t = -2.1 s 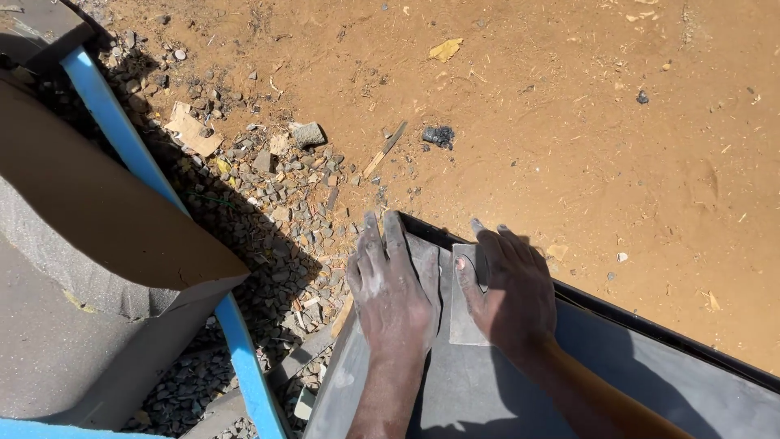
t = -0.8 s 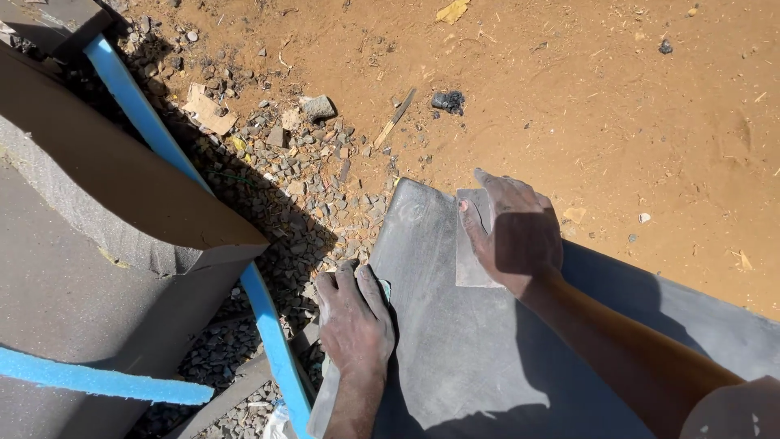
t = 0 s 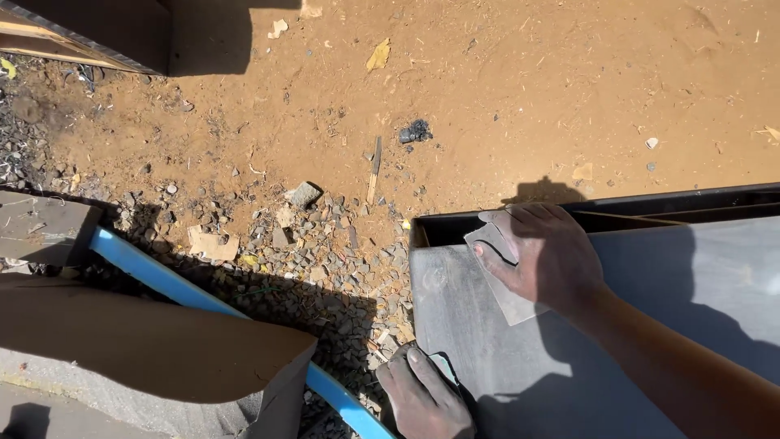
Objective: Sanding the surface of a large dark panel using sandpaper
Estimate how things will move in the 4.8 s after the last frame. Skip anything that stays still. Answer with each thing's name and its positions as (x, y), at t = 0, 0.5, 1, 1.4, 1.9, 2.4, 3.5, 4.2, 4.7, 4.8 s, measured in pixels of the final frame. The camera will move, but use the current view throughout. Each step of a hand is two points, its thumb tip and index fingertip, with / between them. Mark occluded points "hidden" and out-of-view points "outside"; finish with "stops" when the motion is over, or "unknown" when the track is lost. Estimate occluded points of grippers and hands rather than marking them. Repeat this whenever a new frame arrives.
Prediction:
sanding pad with blue foam core: (436, 376) (429, 370) (420, 297) (425, 315) (426, 251) (445, 335) (463, 415) (453, 331) (444, 272) (434, 244)
left hand: (400, 358)/(407, 354) (420, 351)/(384, 343) (428, 286)/(386, 269) (435, 297)/(400, 277) (434, 239)/(389, 219) (415, 282)/(396, 255) (465, 421)/(415, 381) (476, 317)/(392, 289) (469, 270)/(386, 252) (460, 249)/(383, 230)
right hand: (476, 253)/(499, 236) (482, 245)/(526, 256) (475, 225)/(499, 250) (502, 238)/(495, 232) (504, 237)/(497, 239) (460, 226)/(479, 236) (463, 225)/(475, 238) (490, 242)/(482, 243) (471, 224)/(468, 223) (475, 232)/(471, 234)

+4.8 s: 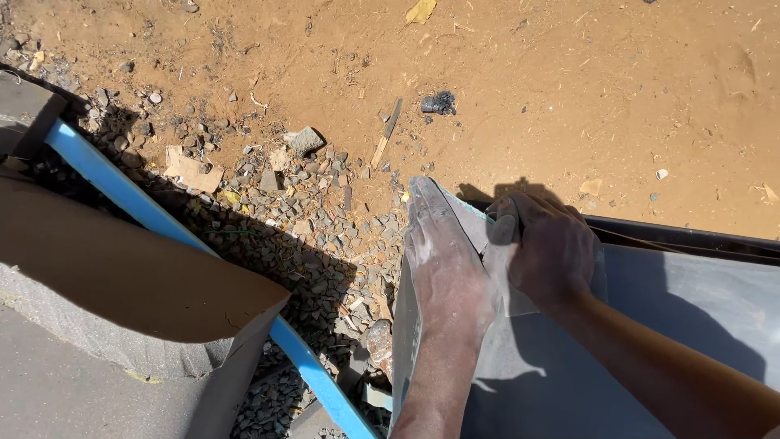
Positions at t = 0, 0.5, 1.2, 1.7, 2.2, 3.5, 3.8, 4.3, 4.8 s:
sanding pad with blue foam core: (467, 224) (379, 187) (379, 187) (381, 189) (379, 173) (478, 326) (471, 247) (475, 291) (476, 329)
gray sandpaper sheet: (546, 262) (555, 266) (527, 281) (530, 212) (522, 261) (514, 272) stops
left hand: (507, 237)/(425, 196) (476, 284)/(423, 242) (389, 251)/(381, 224) (367, 203)/(378, 188) (396, 238)/(390, 208) (446, 299)/(406, 275) (449, 231)/(405, 205) (437, 267)/(403, 231) (439, 322)/(405, 287)
right hand: (516, 222)/(509, 223) (510, 214)/(507, 217) (468, 223)/(473, 224) (467, 206)/(458, 211) (461, 213)/(465, 224) (475, 228)/(490, 214) (499, 222)/(496, 229) (513, 234)/(500, 218) (493, 252)/(490, 240)

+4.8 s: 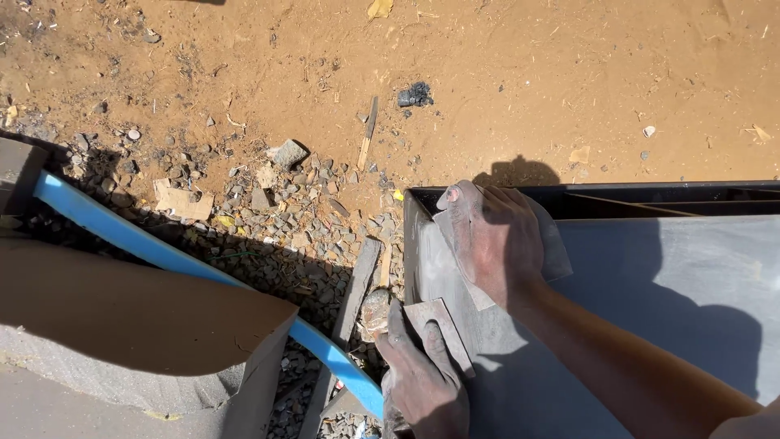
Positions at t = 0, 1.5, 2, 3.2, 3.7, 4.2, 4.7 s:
sanding pad with blue foam core: (434, 335) (411, 214) (442, 332) (433, 272) (453, 330) (445, 314) (446, 246)
gray sandpaper sheet: (502, 250) (498, 254) (504, 252) (510, 257) (520, 257) (521, 262) (516, 250)
left hand: (430, 317)/(392, 289) (395, 214)/(380, 192) (442, 313)/(417, 291) (440, 261)/(406, 243) (456, 304)/(417, 286) (456, 290)/(398, 266) (462, 245)/(401, 223)
right hand: (475, 237)/(469, 226) (455, 195)/(460, 218) (458, 203)/(469, 218) (456, 200)/(473, 210) (499, 218)/(496, 225) (506, 210)/(506, 224) (530, 217)/(514, 199)

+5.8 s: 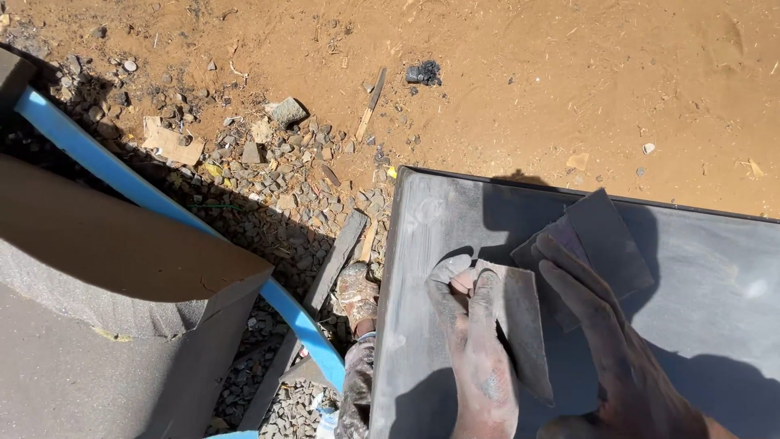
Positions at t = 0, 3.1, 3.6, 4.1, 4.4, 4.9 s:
sanding pad with blue foam core: (512, 323) (412, 213) (466, 226) (487, 234) (449, 206) (427, 225)
left hand: (478, 285)/(463, 264) (411, 276)/(383, 262) (410, 274)/(380, 260) (401, 223)/(388, 219) (372, 195)/(366, 200) (424, 175)/(388, 182)
right hand: (531, 396)/(546, 253) (460, 245)/(383, 238) (510, 265)/(470, 260) (522, 276)/(462, 245) (444, 277)/(413, 213) (579, 211)/(590, 193)

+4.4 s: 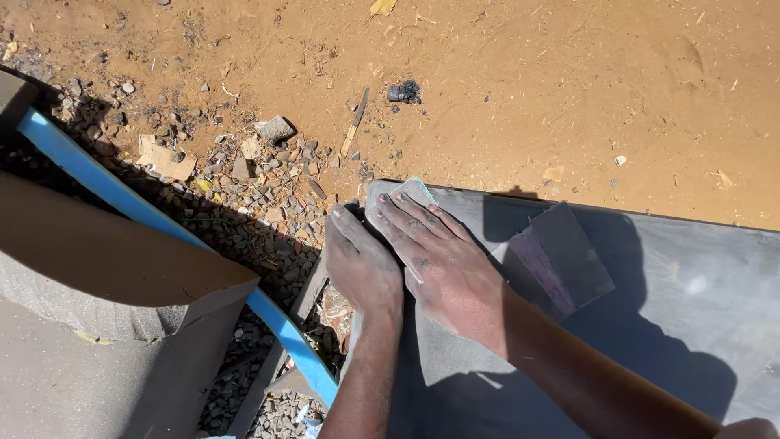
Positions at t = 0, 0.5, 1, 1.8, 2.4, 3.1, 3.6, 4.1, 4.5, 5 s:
sanding pad with blue foam core: (408, 213) (391, 231) (499, 190) (485, 180) (457, 193) (317, 180) (440, 173) (398, 185) (431, 184) (468, 199)
gray sandpaper sheet: (562, 260) (545, 267) (552, 255) (550, 258) (552, 255) (547, 242) (477, 280) (480, 289) (466, 288) (460, 295)
left hand: (335, 202)/(336, 208) (385, 185)/(355, 192) (509, 138)/(482, 148) (499, 146)/(476, 156) (488, 156)/(457, 166) (341, 134)/(325, 144) (474, 154)/(464, 129) (428, 168)/(426, 146) (455, 158)/(450, 143) (492, 171)/(467, 170)
right hand: (405, 279)/(375, 220) (528, 219)/(537, 203) (537, 216)/(527, 190) (533, 219)/(530, 197) (528, 208)/(529, 190) (538, 194)/(531, 172) (516, 234)/(577, 225) (501, 243)/(558, 239) (485, 240)/(543, 235) (479, 242)/(537, 238)

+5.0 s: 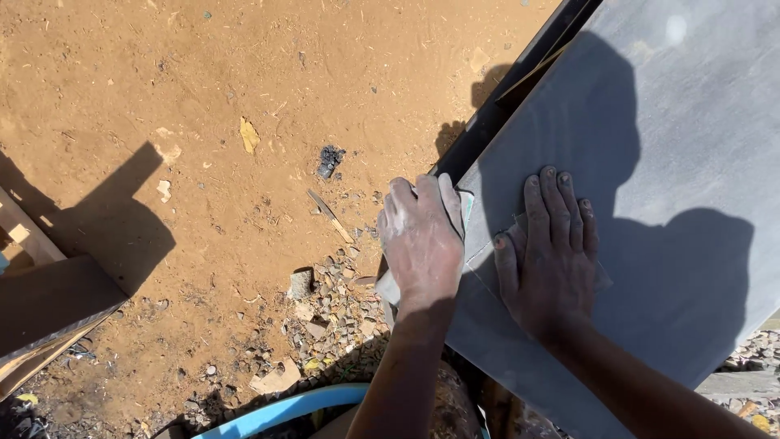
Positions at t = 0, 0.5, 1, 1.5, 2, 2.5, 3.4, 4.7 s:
sanding pad with blue foam core: (453, 219) (442, 225) (376, 323) (386, 313) (372, 309) (401, 258) (378, 307) (420, 240)
gray sandpaper sheet: (539, 271) (523, 260) (530, 271) (533, 268) (530, 271) (535, 268) (535, 270) (542, 265)
left hand: (441, 190)/(427, 201) (431, 200)/(417, 209) (371, 292)/(344, 277) (395, 300)/(345, 275) (404, 295)/(393, 278) (412, 274)/(422, 271) (399, 302)/(403, 300) (421, 271)/(436, 257)

